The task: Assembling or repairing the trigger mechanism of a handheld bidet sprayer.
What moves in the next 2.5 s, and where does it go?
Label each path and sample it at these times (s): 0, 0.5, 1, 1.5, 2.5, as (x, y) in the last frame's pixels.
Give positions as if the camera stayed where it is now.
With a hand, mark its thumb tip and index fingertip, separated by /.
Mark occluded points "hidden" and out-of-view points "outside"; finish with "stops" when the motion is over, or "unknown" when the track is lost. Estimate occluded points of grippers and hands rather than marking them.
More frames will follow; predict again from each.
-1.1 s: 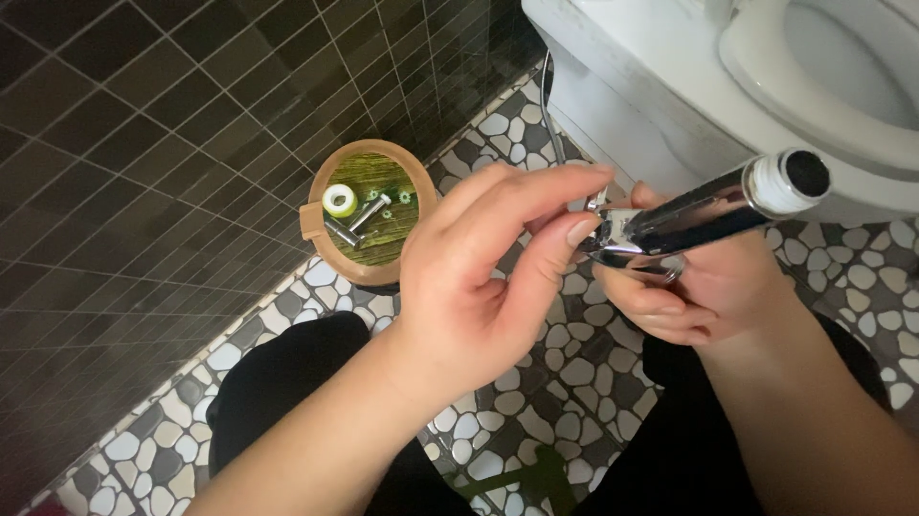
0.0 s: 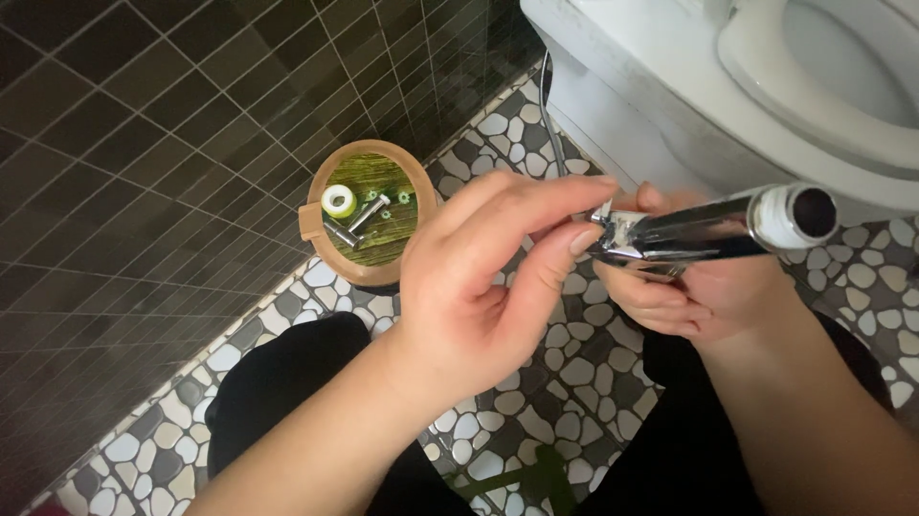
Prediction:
chrome bidet sprayer body: (704, 232) (715, 254) (714, 255) (709, 266) (638, 313)
small chrome trigger piece: (599, 216) (621, 241) (607, 233) (608, 236) (579, 256)
left hand: (589, 230)/(601, 184) (608, 244)/(627, 208) (596, 244)/(611, 203) (595, 247)/(610, 207) (582, 267)/(586, 239)
right hand: (656, 186)/(610, 251) (682, 222)/(651, 208) (677, 217)/(656, 209) (677, 208)/(606, 216) (687, 241)/(609, 204)

